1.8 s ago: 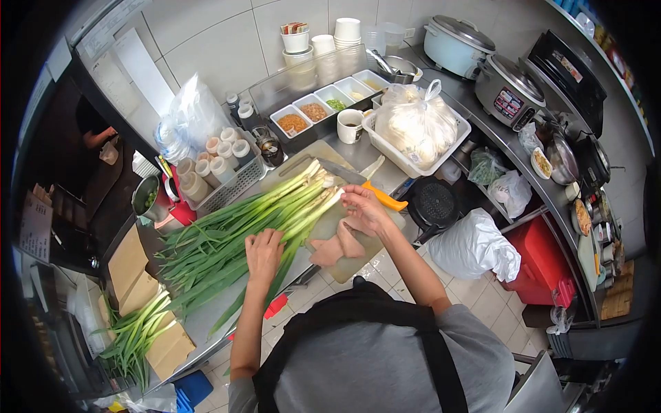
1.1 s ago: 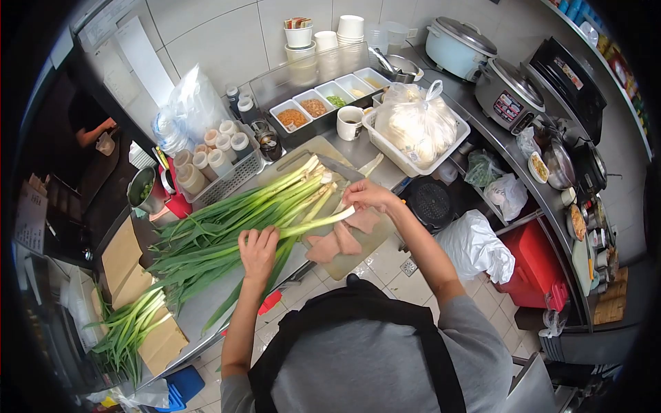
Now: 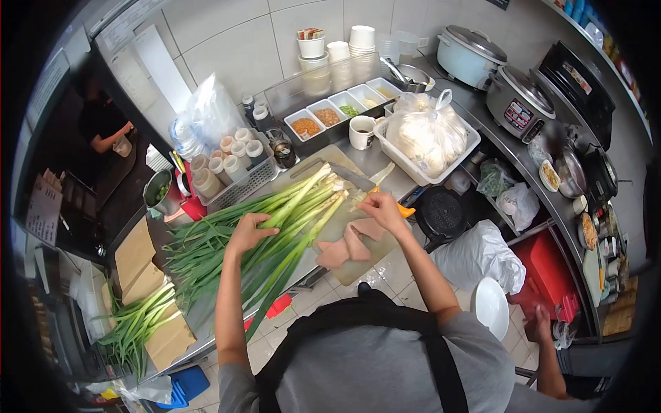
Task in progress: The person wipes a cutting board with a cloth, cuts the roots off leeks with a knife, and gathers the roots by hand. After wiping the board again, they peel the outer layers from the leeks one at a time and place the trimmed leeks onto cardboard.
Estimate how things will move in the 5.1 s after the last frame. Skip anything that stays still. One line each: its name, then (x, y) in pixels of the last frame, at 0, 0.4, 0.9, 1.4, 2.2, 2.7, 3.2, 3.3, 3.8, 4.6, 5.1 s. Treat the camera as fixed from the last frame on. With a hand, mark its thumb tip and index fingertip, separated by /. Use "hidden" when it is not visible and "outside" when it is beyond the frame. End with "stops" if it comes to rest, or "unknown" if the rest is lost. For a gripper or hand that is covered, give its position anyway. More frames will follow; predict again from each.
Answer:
pink cloth: (348, 245) (346, 249) (340, 236) (329, 233) (300, 219) (295, 236) (287, 236) (293, 232) (325, 244) (330, 245) (330, 245)
long green leek: (264, 228) (271, 230) (278, 234) (298, 236) (294, 249) (276, 263) (268, 288) (263, 296) (155, 331) (135, 316) (146, 331)
left hand: (279, 232)/(272, 221) (280, 234)/(275, 230) (295, 231)/(295, 233) (312, 236)/(313, 233) (306, 248)/(302, 236) (288, 259)/(287, 250) (278, 287)/(284, 283) (273, 296)/(281, 293) (166, 331)/(164, 320) (153, 319)/(143, 309) (163, 316)/(152, 318)
right hand: (360, 204)/(362, 203) (357, 229)/(356, 222) (358, 225)/(358, 221) (331, 219)/(324, 211) (321, 218)/(324, 210) (317, 231)/(309, 216) (311, 202)/(312, 197) (321, 191)/(322, 185) (343, 215)/(340, 207) (334, 231)/(339, 219) (335, 233)/(336, 223)

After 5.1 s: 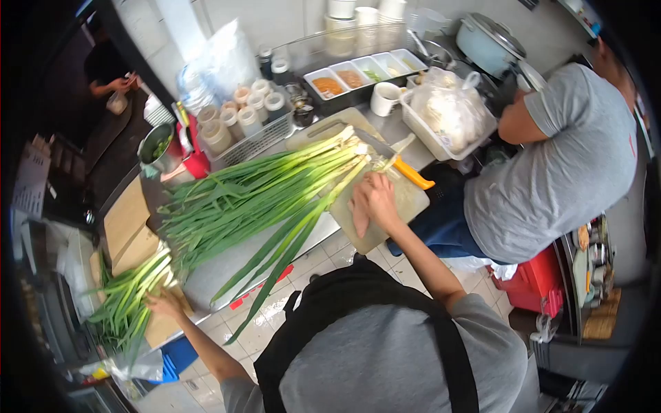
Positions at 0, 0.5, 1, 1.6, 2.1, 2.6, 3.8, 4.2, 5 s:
long green leek: (139, 305) (149, 316) hidden hidden hidden hidden hidden hidden hidden
long green leek: (296, 231) (296, 231) (297, 228) (301, 223) (288, 246) (285, 230) (278, 266) (268, 242) (262, 230)
translucent leek skin: hidden hidden hidden hidden (371, 161) (379, 167) (384, 158) (419, 155) (419, 155)
left hand: (158, 286)/(146, 288) (163, 290)/(149, 296) (316, 224)/(310, 207) (315, 226)/(313, 201) (304, 252)/(301, 228) (306, 237)/(300, 217) (297, 271)/(290, 247) (286, 249)/(289, 222) (280, 242)/(292, 220)
right hand: (359, 198)/(360, 188) (350, 191)/(339, 181) (347, 190)/(343, 187) (346, 179)/(341, 176) (377, 141)/(375, 139) (382, 153)/(379, 144) (393, 137)/(394, 136) (375, 172)/(369, 161) (371, 173)/(368, 173)

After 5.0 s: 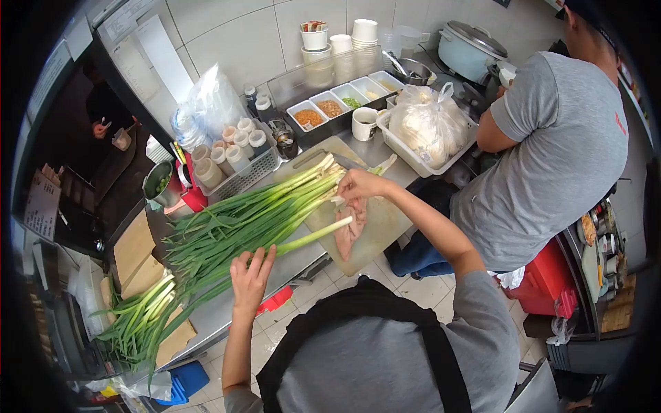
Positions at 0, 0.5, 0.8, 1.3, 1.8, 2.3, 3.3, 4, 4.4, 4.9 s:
pink cloth: (351, 227) (344, 231) (343, 236) (335, 231) (337, 236) (333, 239) (334, 236) (339, 233) stops
long green leek: (255, 258) (265, 252) (305, 261) (282, 271) (127, 345) (145, 321) hidden hidden hidden hidden
left hand: (262, 266)/(270, 246) (276, 253)/(274, 240) (317, 253)/(319, 242) (296, 267)/(301, 246) (141, 329)/(141, 312) (150, 314)/(143, 304) (402, 366)/(427, 337) (268, 193)/(268, 186) (271, 199)/(276, 185) (272, 201)/(272, 187)
right hand: (346, 197)/(344, 198) (350, 224)/(353, 218) (335, 222)/(340, 217) (330, 229)/(327, 223) (351, 211)/(348, 206) (348, 211)/(345, 206) (341, 226)/(334, 209) (338, 238)/(338, 211) (341, 233)/(338, 213) (346, 217)/(343, 197)

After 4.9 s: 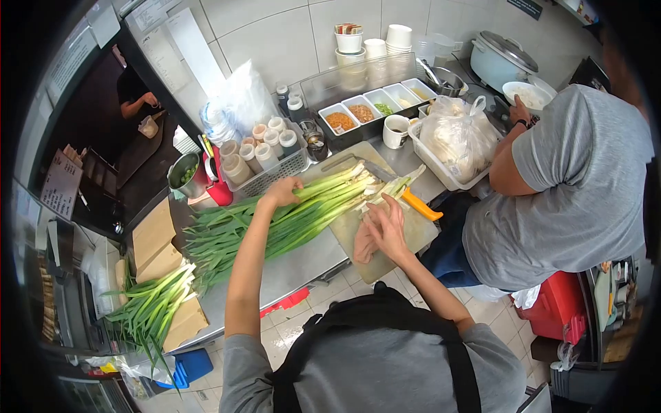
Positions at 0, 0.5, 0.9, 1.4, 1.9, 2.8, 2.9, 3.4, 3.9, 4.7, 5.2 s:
pink cloth: (365, 241) (365, 241) (365, 241) (365, 241) (365, 241) (369, 226) (367, 231) (372, 231) (376, 227) (363, 236) (365, 228)
leek with thin leaves: (284, 195) (277, 145) (267, 165) (292, 237) (291, 242) (297, 242) (309, 237) (319, 240) (317, 242) (334, 259) (318, 267)
left hand: (299, 202)/(300, 188) (285, 143)/(286, 127) (266, 173)/(267, 153) (293, 245)/(296, 234) (295, 253)/(300, 242) (298, 255)/(293, 244) (310, 250)/(305, 239) (325, 245)/(319, 233) (323, 247)/(317, 236) (341, 266)/(338, 250) (323, 272)/(317, 261)
right hand: (372, 226)/(370, 205) (368, 206)/(369, 188) (372, 211)/(370, 196) (367, 212)/(366, 200) (356, 207)/(359, 204) (391, 209)/(386, 208) (391, 214)/(379, 213) (387, 222)/(381, 220) (407, 207)/(383, 209) (356, 232)/(350, 231) (393, 212)/(372, 208)

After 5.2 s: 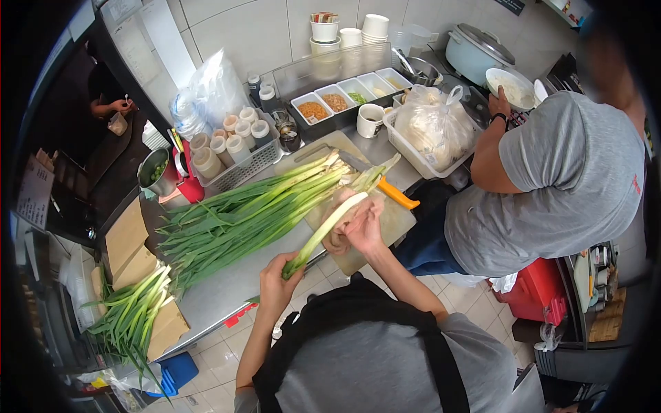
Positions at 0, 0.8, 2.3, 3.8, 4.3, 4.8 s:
pink cloth: (343, 219) (349, 213) (346, 223) (325, 220) (344, 228) (350, 228)
leek with thin leaves: (297, 262) (314, 259) (312, 256) hidden hidden hidden
left hand: (303, 267)/(297, 256) (315, 260)/(318, 258) (315, 264)/(315, 253) (338, 241)/(333, 232) (273, 200)/(271, 185) (266, 194)/(261, 193)
right hand: (371, 201)/(349, 198) (356, 195)/(348, 191) (371, 197)/(356, 196) (340, 209)/(336, 216) (349, 229)/(359, 226) (353, 229)/(359, 224)

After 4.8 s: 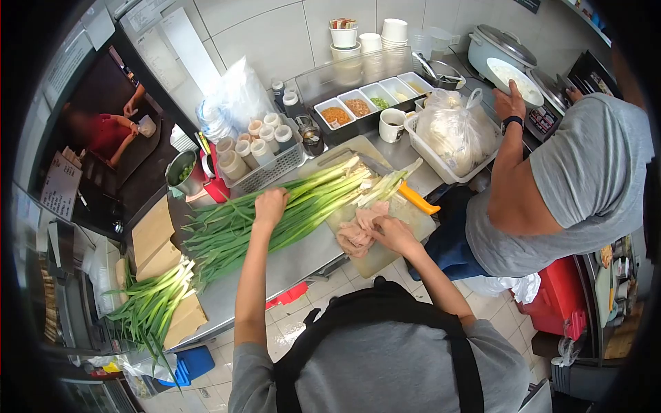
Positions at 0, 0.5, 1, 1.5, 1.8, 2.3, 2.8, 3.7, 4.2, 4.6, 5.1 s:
thick light-green leek: (277, 202) (268, 199) (284, 205) (277, 207) (269, 222) (249, 240) (277, 226) (288, 221) (277, 230) (282, 239) (282, 236)
green outer leek leaf: hidden hidden (314, 185) (324, 182) (341, 174) (343, 170) (352, 163) (352, 163) (352, 163) (336, 164) (348, 161)
left hand: (288, 196)/(284, 195) (272, 189)/(271, 193) (286, 204)/(284, 202) (277, 210)/(274, 206) (266, 231)/(262, 221) (230, 262)/(227, 252) (272, 239)/(265, 225) (290, 235)/(292, 219) (280, 244)/(282, 230) (279, 257)/(274, 238) (276, 255)/(273, 236)
right hand: (371, 232)/(378, 228) (355, 214)/(354, 211) (297, 199)/(301, 207) (329, 192)/(331, 188) (366, 176)/(365, 172) (372, 164)/(371, 163) (336, 175)/(333, 176) (331, 174)/(329, 172) (336, 183)/(334, 182) (349, 174)/(347, 173) (364, 173)/(363, 168)

